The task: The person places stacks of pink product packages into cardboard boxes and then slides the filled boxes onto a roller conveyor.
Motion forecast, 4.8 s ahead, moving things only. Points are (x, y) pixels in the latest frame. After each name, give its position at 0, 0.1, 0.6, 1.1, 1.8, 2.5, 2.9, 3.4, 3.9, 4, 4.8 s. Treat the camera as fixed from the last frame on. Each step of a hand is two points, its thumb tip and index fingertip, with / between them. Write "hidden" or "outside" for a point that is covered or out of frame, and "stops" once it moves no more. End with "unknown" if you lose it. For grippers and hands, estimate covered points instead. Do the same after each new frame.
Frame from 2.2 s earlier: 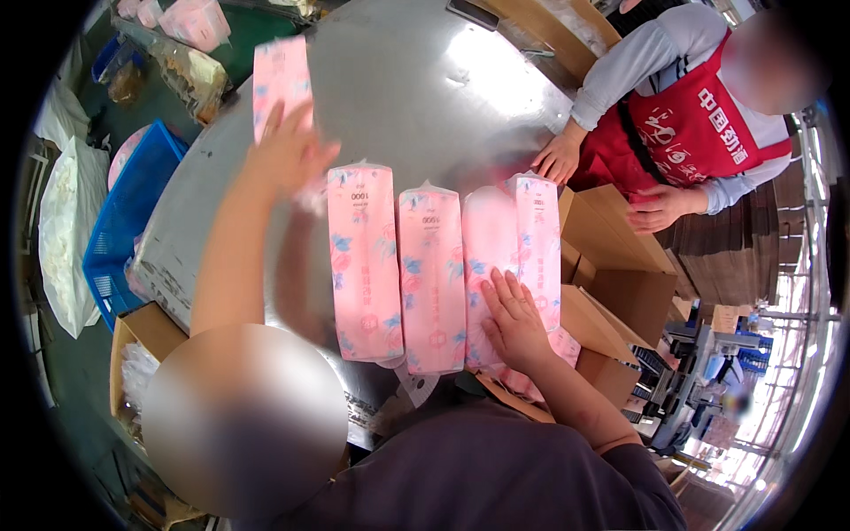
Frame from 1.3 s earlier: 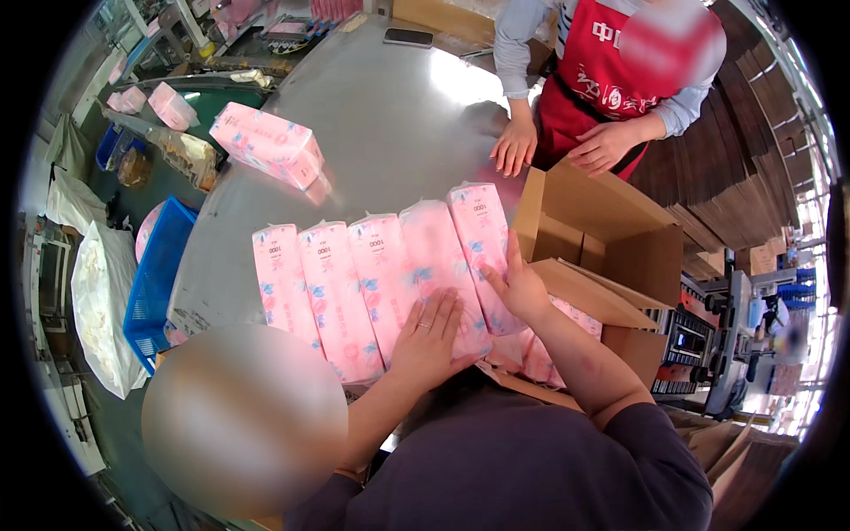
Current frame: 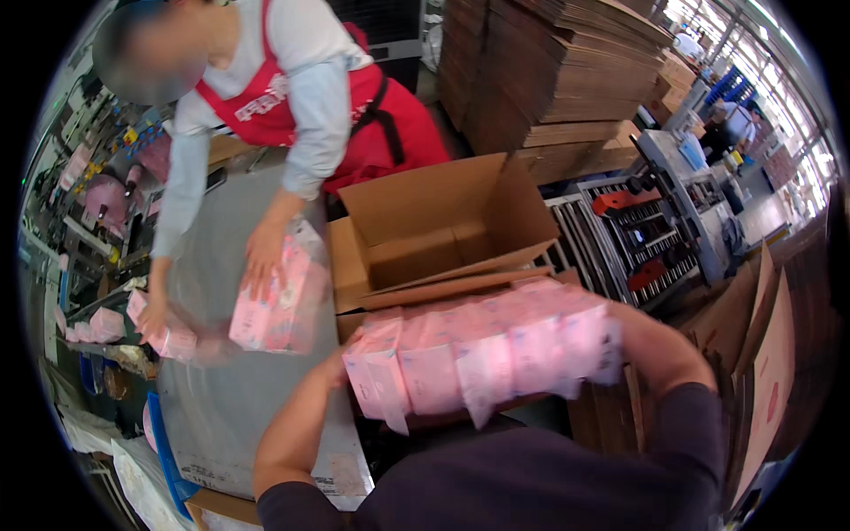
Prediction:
row of pink tissue packs: (478, 352) (464, 347) (491, 345) (498, 343) (494, 321) hidden hidden hidden hidden hidden hidden
pink tissue pack: (376, 372) (384, 364) (425, 353) (430, 357) hidden hidden hidden hidden hidden hidden hidden
cardboard box with red logo: (471, 358) (471, 358) (471, 358) (512, 347) (496, 343) (605, 248) (622, 231) (683, 239) (683, 239) (683, 239) hidden
cardboard box with red logo: (768, 392) (768, 392) (768, 392) (768, 392) (768, 392) (768, 392) (768, 392) (768, 392) (770, 393) (765, 373) (494, 334)
left hand: (361, 335)/(383, 343) (379, 343)/(383, 345) (453, 392)/(450, 358) (408, 373)/(383, 338) (434, 361)/(393, 337) (550, 280)/(525, 274) (579, 278)/(566, 267) (479, 368)/(470, 359) (462, 368)/(459, 353) (457, 367)/(451, 342) (447, 376)/(425, 369)
right hand: (555, 300)/(541, 313) (536, 315)/(530, 323) (540, 361)/(548, 320) (592, 310)/(612, 288) (530, 311)/(539, 285) (592, 258)/(595, 241) (625, 230)/(631, 220) (627, 314)/(634, 302) (750, 409)/(758, 412) (753, 395)/(758, 405) (592, 307)/(592, 289)

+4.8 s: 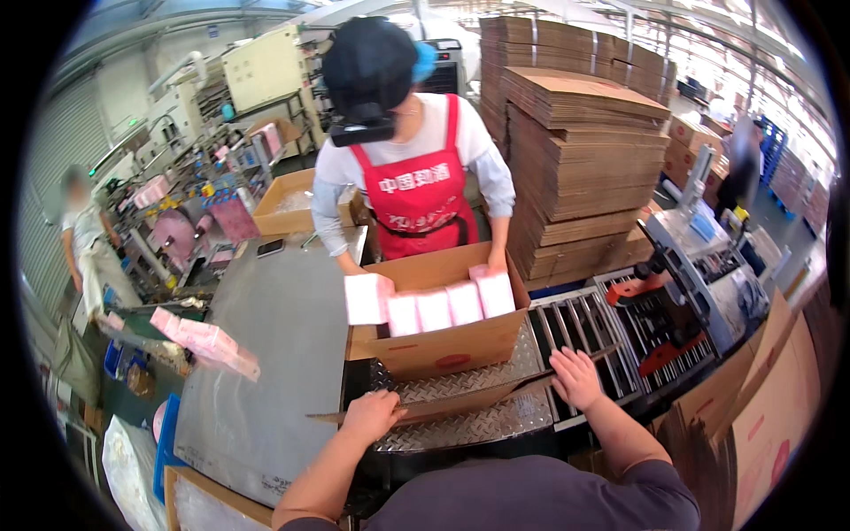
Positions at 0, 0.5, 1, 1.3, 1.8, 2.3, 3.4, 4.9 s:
cardboard box with red logo: (465, 396) (448, 376) (494, 397) (484, 404) (489, 394) (496, 408) (453, 402) (448, 397)
left hand: (407, 413)/(392, 405) (388, 388)/(369, 383) (469, 432)/(458, 405) (460, 415)/(438, 384) (380, 395)/(396, 407) (413, 408)/(402, 394) (375, 420)/(371, 418) outside
right hand: (556, 379)/(552, 361) (549, 377)/(561, 374) (524, 345)/(518, 328) (530, 382)/(519, 360) (575, 379)/(564, 379) (447, 420)/(449, 395) (542, 394)/(550, 366) (517, 393)/(524, 372)

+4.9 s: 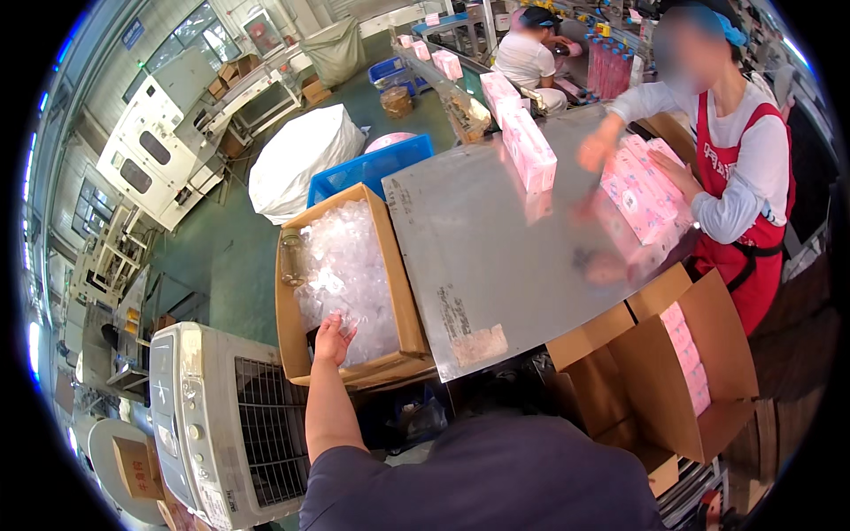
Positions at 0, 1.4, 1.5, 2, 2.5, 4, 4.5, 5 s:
cardboard box with red logo: (611, 398) (605, 414) (622, 416) (613, 419) (647, 394) stops
pink tissue pack: hidden (548, 136) (548, 136) (548, 136) (555, 145) (609, 255) (613, 266) (612, 265)
pink tissue pack: hidden hidden hidden hidden (462, 48) (518, 110) (537, 192) (542, 214)
pink tissue pack: hidden hidden hidden hidden hidden (471, 63) (471, 63) (524, 163)
left hand: (340, 308)/(342, 306) (592, 383)/(599, 369) (577, 374)/(585, 358) (564, 341)/(570, 318) (589, 178)/(579, 154) (568, 148)/(557, 143) (569, 220)/(571, 191) (534, 197)/(532, 184)
right hand: (628, 463)/(648, 459) (611, 487)/(640, 484) (610, 488)/(640, 484) (621, 480)/(631, 479) (585, 347)/(593, 332) (596, 274)/(622, 261) (587, 284)/(620, 269) (583, 280)/(620, 264)

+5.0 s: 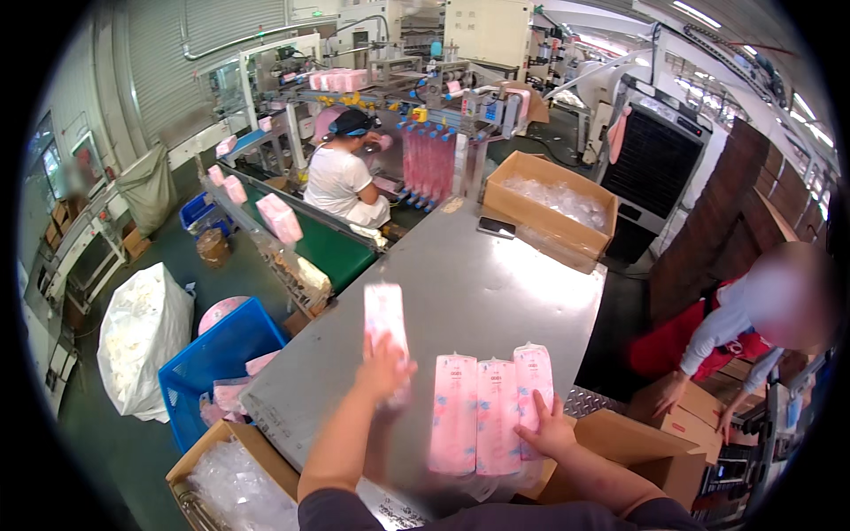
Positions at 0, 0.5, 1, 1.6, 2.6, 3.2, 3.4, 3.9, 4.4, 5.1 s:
pink tissue pack: (534, 398) (542, 407) (541, 408) (541, 418) (645, 493) (620, 489) (619, 483) hidden hidden hidden
pink tissue pack: (497, 416) (497, 416) (497, 416) (500, 431) (616, 484) (597, 483) (595, 479) hidden hidden hidden
pink tissue pack: (453, 413) (453, 413) (453, 413) (468, 427) (618, 477) (599, 477) (599, 476) hidden hidden hidden
pink tissue pack: (386, 335) (420, 422) (418, 431) (415, 429) (589, 471) (576, 473) (579, 474) hidden hidden hidden
pink tissue pack: (279, 218) (279, 218) (371, 286) (372, 422) (572, 467) (555, 469) (559, 471) hidden hidden hidden
pink tissue pack: hidden (557, 361) (557, 361) (557, 361) (557, 361) (557, 361) (557, 361) (525, 372) (530, 381) (516, 360)
pink tissue pack: hidden hidden hidden hidden (387, 280) (387, 280) (387, 280) (387, 280) (420, 302) (491, 370)
pink tissue pack: hidden hidden hidden hidden hidden hidden hidden (329, 246) (329, 246) (436, 337)
left hand: (416, 371)/(405, 354) (459, 461)/(442, 423) (419, 303)/(406, 294) (356, 426)/(357, 420) (574, 469)/(579, 454) (540, 521)/(555, 497) (579, 475)/(580, 460) (506, 370)/(499, 347) (458, 331)/(441, 311) (479, 372)/(471, 349)
right hand: (517, 431)/(542, 393) (531, 438)/(546, 402) (535, 439)/(550, 403) (556, 410)/(542, 404) (654, 476)/(646, 476) (578, 523)/(579, 505) (573, 516)/(574, 501) (552, 419)/(555, 393) (520, 405)/(530, 371) (506, 387)/(514, 360)

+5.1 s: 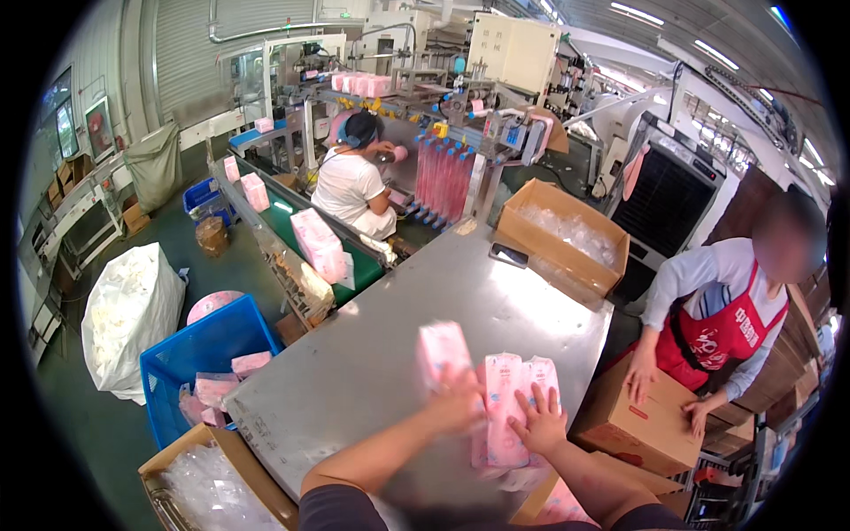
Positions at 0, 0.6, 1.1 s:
pink tissue pack: (541, 405) (566, 397) (580, 450)
pink tissue pack: (505, 409) (518, 404) (521, 455)
pink tissue pack: (449, 369) (468, 394) (468, 394)
pink tissue pack: (319, 244) (403, 315) (426, 441)
left hand: (483, 405)/(477, 380) (436, 356)/(421, 341) (457, 491)/(439, 463)
right hand: (510, 422)/(521, 395) (511, 416)/(522, 388) (511, 466)/(519, 436)

